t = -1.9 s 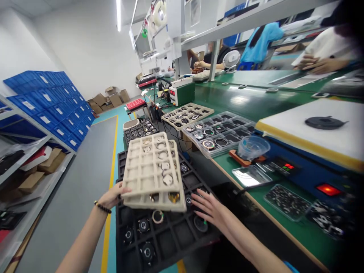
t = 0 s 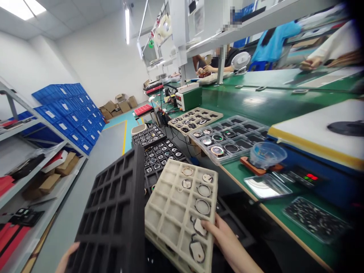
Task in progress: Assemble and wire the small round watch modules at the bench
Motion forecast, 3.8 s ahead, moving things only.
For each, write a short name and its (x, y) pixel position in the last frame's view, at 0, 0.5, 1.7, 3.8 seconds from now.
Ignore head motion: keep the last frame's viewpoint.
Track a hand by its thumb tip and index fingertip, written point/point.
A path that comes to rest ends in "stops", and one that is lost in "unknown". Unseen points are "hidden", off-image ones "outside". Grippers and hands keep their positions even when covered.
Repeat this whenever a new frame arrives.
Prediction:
stack of beige compartment trays: (181, 212) (191, 213) (183, 201) (163, 155)
black foam compartment tray: (112, 215) (95, 226) (125, 230) (125, 230)
left hand: (86, 242)/(85, 242) (67, 269)/(69, 267) (158, 230)/(162, 231) (149, 158)/(147, 159)
right hand: (201, 218)/(198, 208) (221, 226)/(213, 205) (186, 217)/(192, 204) (208, 230)/(202, 215)

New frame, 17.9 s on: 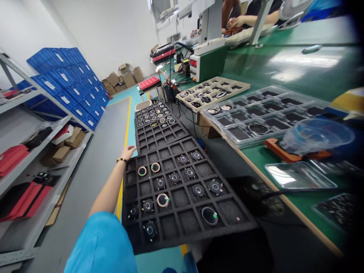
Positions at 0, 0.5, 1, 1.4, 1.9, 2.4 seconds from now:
rose-gold round watch module: (142, 171) (141, 168) (165, 196) outside outside outside
left hand: (136, 146)/(136, 146) (144, 174)/(139, 170) (181, 214)/(177, 206) unknown

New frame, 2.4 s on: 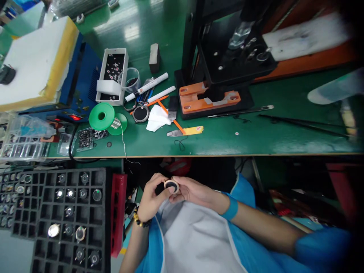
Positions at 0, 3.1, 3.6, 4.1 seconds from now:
rose-gold round watch module: (171, 187) (32, 58) stops
rose-gold round watch module: (54, 231) (64, 245) (145, 198) (153, 192)
left hand: (174, 186)/(172, 188) (47, 245)/(59, 235) (145, 201)/(144, 196) (151, 195)/(151, 190)

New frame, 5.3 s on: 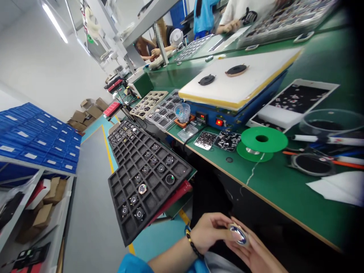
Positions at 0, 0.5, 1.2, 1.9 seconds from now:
rose-gold round watch module: (238, 234) (249, 248) (253, 252) (269, 250)
left hand: (245, 244)/(236, 230) (251, 253)/(245, 242) (260, 262)/(250, 250) (273, 265)/(266, 238)
right hand: (245, 230)/(226, 216) (264, 245)/(240, 231) (262, 248)/(248, 238) (293, 258)/(260, 235)

